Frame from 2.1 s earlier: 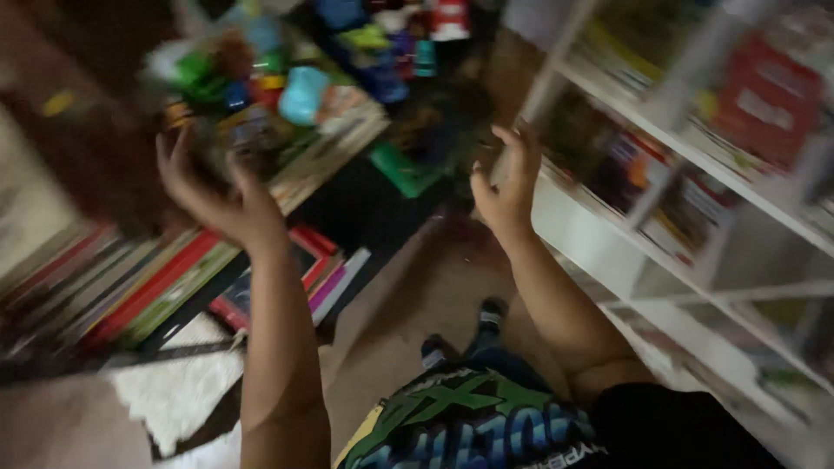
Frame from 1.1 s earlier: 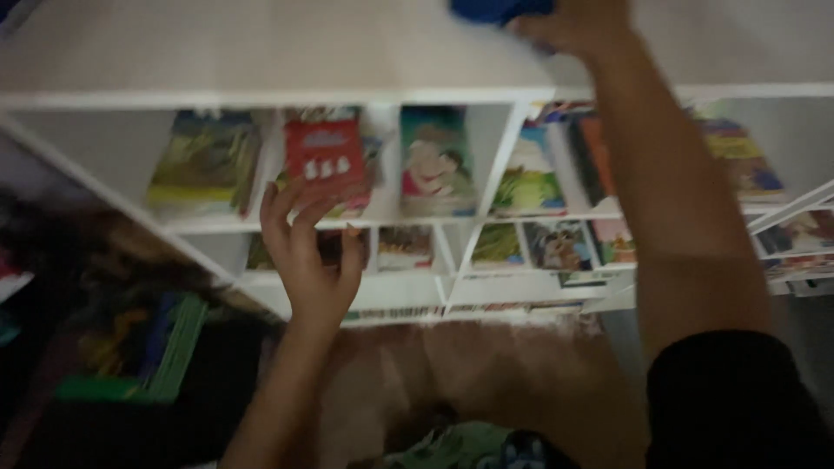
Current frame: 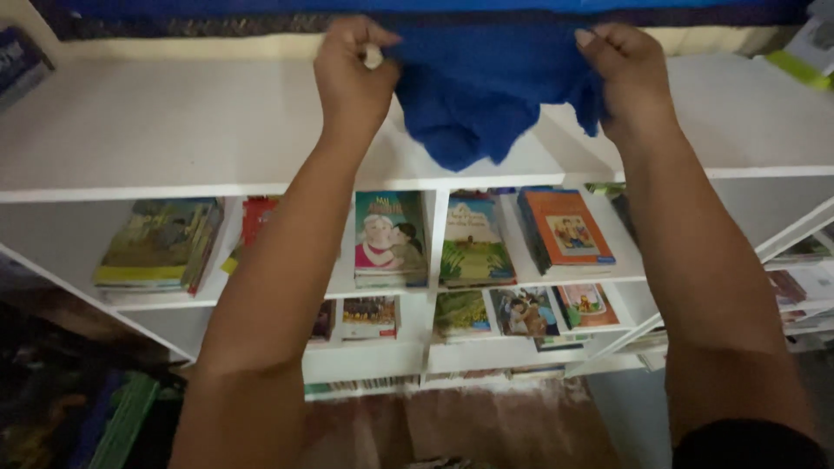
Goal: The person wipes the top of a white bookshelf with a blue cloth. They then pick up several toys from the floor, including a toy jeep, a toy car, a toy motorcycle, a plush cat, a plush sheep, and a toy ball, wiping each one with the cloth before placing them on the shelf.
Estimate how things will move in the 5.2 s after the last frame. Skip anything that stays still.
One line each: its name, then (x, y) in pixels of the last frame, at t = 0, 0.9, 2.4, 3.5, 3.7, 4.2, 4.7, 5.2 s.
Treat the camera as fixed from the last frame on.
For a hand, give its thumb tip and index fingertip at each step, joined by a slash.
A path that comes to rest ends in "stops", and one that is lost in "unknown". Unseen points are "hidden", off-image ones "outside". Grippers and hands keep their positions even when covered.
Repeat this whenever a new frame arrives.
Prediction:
blue cloth: (493, 85) (518, 226) (374, 304) (397, 156) (387, 145) (293, 134) (146, 129) (117, 118)
left hand: (390, 60)/(392, 49) (463, 144)/(503, 150) (292, 293)/(280, 261) (370, 117)/(349, 85) (373, 125)/(361, 96) (270, 110)/(263, 83) (126, 101)/(130, 82) (103, 95)/(106, 75)
right hand: (586, 39)/(585, 44) (574, 144)/(555, 91) (445, 297)/(459, 277) (399, 125)/(413, 75) (383, 131)/(392, 96) (287, 111)/(298, 79) (132, 137)/(147, 81) (105, 113)/(122, 82)

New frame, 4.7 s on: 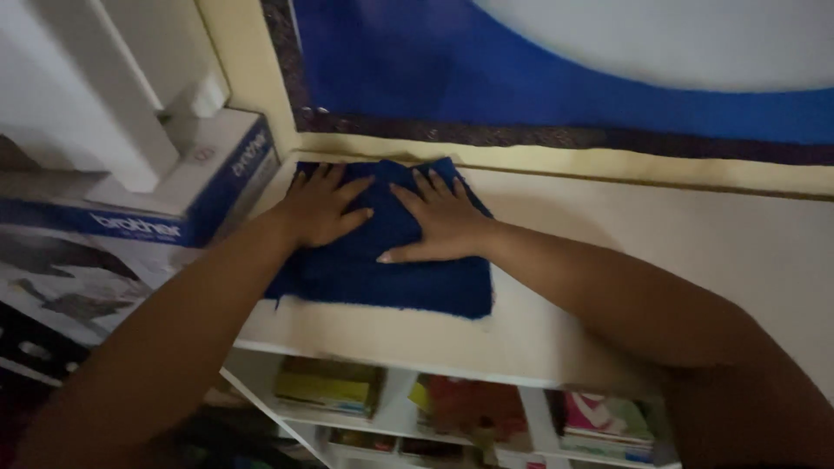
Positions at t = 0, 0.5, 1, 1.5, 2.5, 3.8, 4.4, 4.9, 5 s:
blue cloth: (384, 238) (351, 218) (578, 235) outside (540, 284) (719, 297) outside (712, 227) (686, 211)
left hand: (372, 209)/(367, 181) (344, 196)/(340, 169) (585, 216)/(561, 177) outside/(810, 222) (530, 306)/(520, 236) (754, 303)/(689, 234) outside (728, 211)/(684, 170) (700, 198)/(658, 160)
right hand: (386, 258)/(393, 188) (353, 222)/(362, 182) (592, 248)/(588, 190) outside (555, 333)/(543, 246) (769, 329)/(750, 275) outside (738, 236)/(717, 188) (714, 223)/(692, 178)

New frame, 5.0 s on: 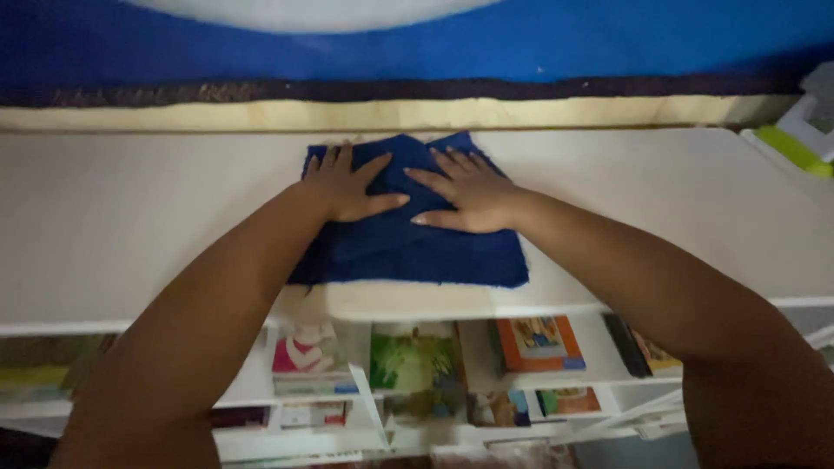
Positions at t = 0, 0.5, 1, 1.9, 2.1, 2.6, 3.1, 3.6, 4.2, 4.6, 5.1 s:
blue cloth: (408, 212) (447, 191) (548, 191) (654, 232) (666, 231) (463, 243) (405, 252) (641, 244) (681, 174) (639, 147) (567, 138)
left hand: (409, 199)/(387, 157) (446, 175)/(423, 143) (550, 175)/(525, 143) (667, 252)/(652, 196) (665, 288)/(662, 214) (435, 264)/(456, 209) (369, 273)/(383, 224) (619, 257)/(631, 213) (688, 196)/(664, 140) (649, 164)/(628, 128) (564, 155)/(552, 118)
right hand: (423, 225)/(412, 175) (462, 193)/(447, 156) (564, 190)/(547, 152) (682, 255)/(663, 195) (698, 258)/(674, 209) (502, 255)/(477, 220) (450, 269)/(422, 240) (694, 228)/(670, 211) (712, 201)/(693, 154) (656, 171)/(639, 138) (583, 164)/(569, 130)

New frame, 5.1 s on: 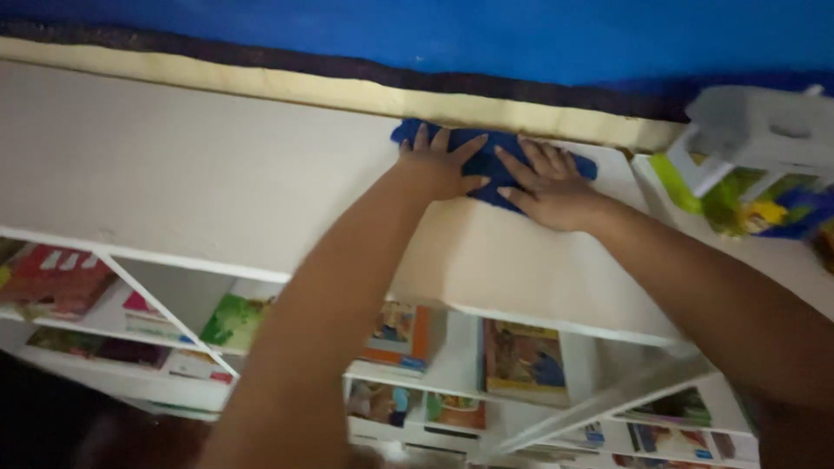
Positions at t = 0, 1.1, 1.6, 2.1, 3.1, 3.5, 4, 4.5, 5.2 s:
blue cloth: (493, 162) (204, 115) (14, 205) outside outside outside outside outside outside
left hand: (484, 180)/(481, 138) (190, 132)/(196, 90) outside/(23, 175) outside outside outside outside outside outside
right hand: (505, 192)/(500, 152) (201, 154)/(208, 116) (3, 276)/outside outside outside outside outside outside outside

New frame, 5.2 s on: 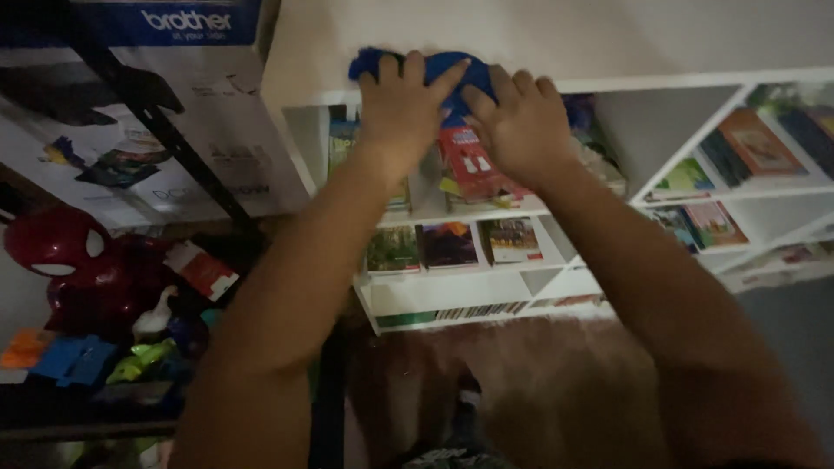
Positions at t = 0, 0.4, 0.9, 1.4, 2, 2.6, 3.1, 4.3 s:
blue cloth: (450, 83) (547, 249) (611, 403) outside outside outside outside outside
left hand: (437, 118)/(461, 64) (537, 228)/(541, 216) (598, 390)/(614, 355) (704, 454)/outside outside outside outside outside
right hand: (474, 118)/(474, 88) (561, 243)/(563, 233) (653, 394)/(648, 392) outside outside outside outside outside

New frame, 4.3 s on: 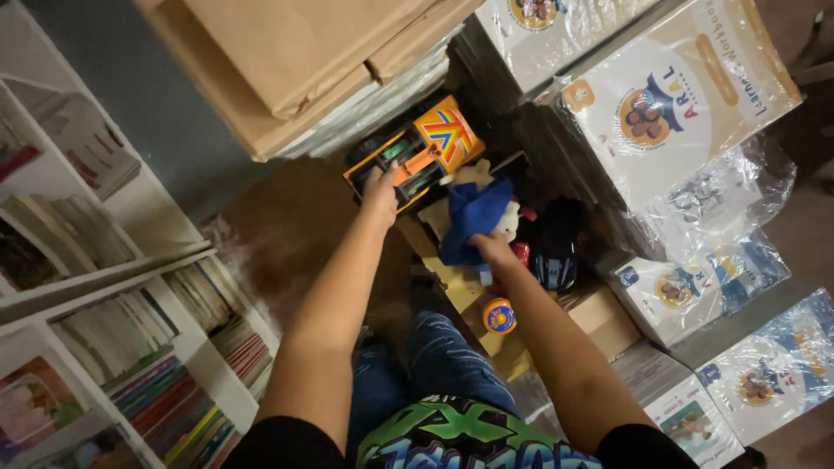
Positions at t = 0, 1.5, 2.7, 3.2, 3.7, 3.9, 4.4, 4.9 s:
blue cloth: (474, 219) (295, 296) outside (120, 402) outside (80, 429) (174, 393) (156, 387)
orange and black toy jeep: (414, 154) (262, 357) outside outside outside outside outside outside
left hand: (398, 156)/(392, 157) (241, 361)/(263, 368) outside outside outside outside outside outside
right hand: (469, 239)/(472, 227) (291, 310)/(275, 287) outside (94, 410)/(81, 407) outside (118, 429)/(116, 417) (203, 381)/(192, 371) (164, 396)/(173, 381)

